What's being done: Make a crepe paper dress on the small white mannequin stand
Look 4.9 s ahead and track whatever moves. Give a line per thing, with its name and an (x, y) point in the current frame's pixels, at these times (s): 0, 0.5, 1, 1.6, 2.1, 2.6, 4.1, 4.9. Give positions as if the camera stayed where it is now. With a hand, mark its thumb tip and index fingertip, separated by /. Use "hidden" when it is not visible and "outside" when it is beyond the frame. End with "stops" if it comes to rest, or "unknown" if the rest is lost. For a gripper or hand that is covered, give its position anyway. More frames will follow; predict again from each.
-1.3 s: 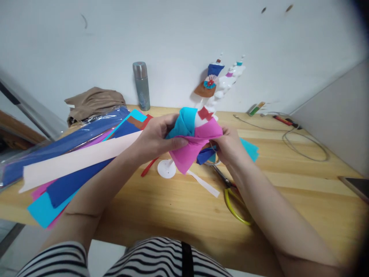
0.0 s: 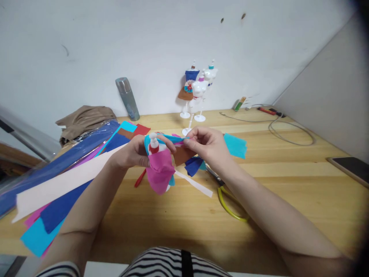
white mannequin with pink and turquoise paper dress: (160, 165) (152, 144) (143, 111) (162, 95) (168, 95) (171, 178) (158, 193) (158, 193)
multicoloured crepe paper skirt: (187, 155) (192, 143) (195, 140) (201, 133) (220, 123) (220, 127) (183, 175) (177, 166)
left hand: (158, 167)/(167, 154) (151, 146)/(152, 136) (146, 111)/(141, 108) (162, 95)/(161, 95) (164, 103)/(165, 94) (172, 185)/(181, 182) (177, 158)/(173, 162) (173, 153)/(166, 153)
right hand: (180, 141)/(188, 144) (192, 130)/(201, 132) (197, 124)/(207, 127) (202, 120)/(212, 124) (230, 108)/(240, 110) (229, 111)/(238, 114) (175, 161)/(184, 156) (189, 144)/(179, 149)

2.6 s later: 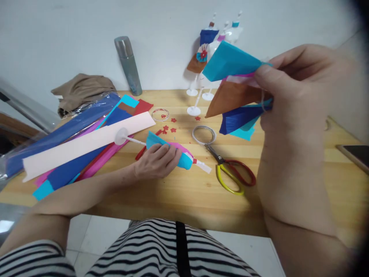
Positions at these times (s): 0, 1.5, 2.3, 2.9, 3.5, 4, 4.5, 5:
white mannequin with pink and turquoise paper dress: (172, 152) (158, 164) stops
multicoloured crepe paper skirt: (235, 94) (185, 146) (180, 136) (175, 153) (173, 183) (173, 191) (171, 186) (169, 190)
left hand: (172, 159)/(181, 157) (181, 129)/(176, 133) (177, 121)/(169, 122) (164, 143)/(158, 143) (162, 164)/(165, 171) (169, 194)/(167, 194) (162, 187)/(168, 180) (159, 184)/(166, 179)
right hand: (252, 72)/(264, 74) (179, 130)/(188, 127) (198, 108)/(183, 119) (181, 142)/(178, 133) (178, 175)/(178, 164) (176, 182)/(175, 171) (177, 179)/(178, 170) (175, 182)/(175, 173)

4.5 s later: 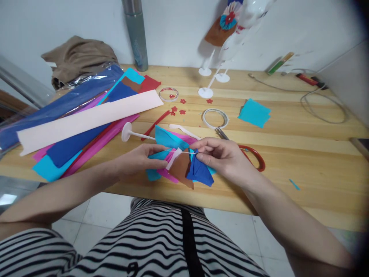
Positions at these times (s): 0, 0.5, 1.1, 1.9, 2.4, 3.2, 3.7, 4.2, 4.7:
multicoloured crepe paper skirt: (183, 166) (181, 170) (179, 172) (181, 181) (167, 184) (158, 177) (166, 177) (165, 181) (160, 176)
left hand: (175, 166)/(179, 160) (170, 163)/(176, 160) (161, 163)/(163, 165) (173, 172)/(171, 181) (174, 162)/(165, 175) (140, 165)/(141, 164) (154, 157)/(154, 168) (153, 173)/(158, 169) (155, 165)/(156, 171)
right hand: (191, 159)/(191, 151) (187, 162)/(186, 154) (185, 164)/(185, 157) (182, 168)/(180, 162) (177, 173)/(160, 166) (171, 179)/(154, 160) (177, 176)/(167, 171) (179, 178)/(170, 174) (161, 192)/(160, 187)

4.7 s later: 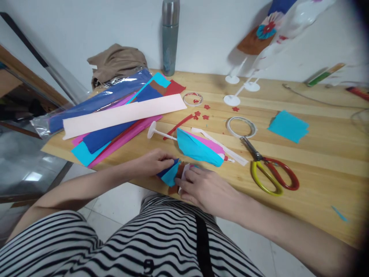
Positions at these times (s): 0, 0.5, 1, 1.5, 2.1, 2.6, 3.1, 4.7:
multicoloured crepe paper skirt: (176, 176) (176, 179) (187, 179) stops
red crepe paper sheet: (175, 88) (175, 88) (175, 88) (163, 96) (150, 105) (150, 86) (121, 83) (127, 106)
pale pink crepe paper sheet: (125, 115) (125, 115) (114, 116) (109, 112) (93, 116) (95, 108) (137, 79) (137, 79)
dark blue crepe paper sheet: (112, 133) (112, 133) (112, 133) (135, 110) (133, 95) (124, 105) (110, 122) (110, 122)
left hand: (177, 163)/(176, 170) (159, 155)/(149, 164) (144, 115)/(142, 114) (141, 106)/(137, 98) (128, 99)/(129, 102) (145, 103)/(140, 102) (123, 78)/(122, 80) (122, 106)/(121, 105)
right hand: (179, 191)/(178, 186) (182, 184)/(179, 190) (195, 119)/(187, 122) unknown

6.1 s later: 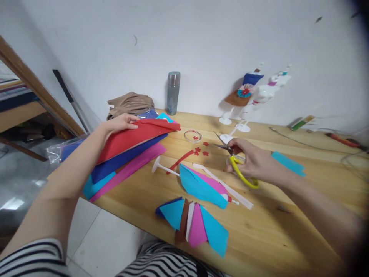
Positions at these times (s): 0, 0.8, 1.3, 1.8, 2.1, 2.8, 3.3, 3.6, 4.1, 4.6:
red crepe paper sheet: (133, 137) (131, 135) (134, 137) (133, 140) (134, 141) (140, 148) (143, 148) (143, 149) (143, 149) (143, 146)
scissors with yellow and red handles: (237, 161) (213, 147) (209, 145) (207, 145) (205, 140) (197, 121) (208, 120) (207, 121) (206, 122) (223, 140)
left hand: (140, 129)/(139, 128) (133, 124)/(138, 125) (132, 127)/(138, 127) (129, 136)/(135, 135) (128, 136)/(135, 136) (147, 141)/(147, 141) (147, 140)/(151, 136) (143, 142)/(148, 137) (151, 145)/(152, 146) (154, 132)/(149, 139)
right hand: (222, 164)/(228, 151) (203, 151)/(202, 142) (200, 151)/(195, 140) (198, 153)/(196, 142) (195, 145)/(195, 135) (184, 127)/(191, 116) (189, 130)/(197, 118) (189, 130)/(196, 119) (188, 132)/(194, 119) (208, 147)/(210, 137)

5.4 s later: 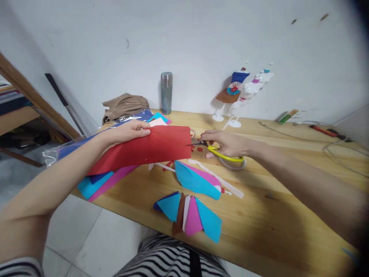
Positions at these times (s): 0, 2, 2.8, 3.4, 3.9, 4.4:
scissors with yellow and red handles: (212, 147) (204, 153) (200, 154) (199, 154) (197, 154) hidden
right hand: (203, 156)/(198, 148) (194, 163)/(190, 157) (189, 163)/(191, 156) unknown

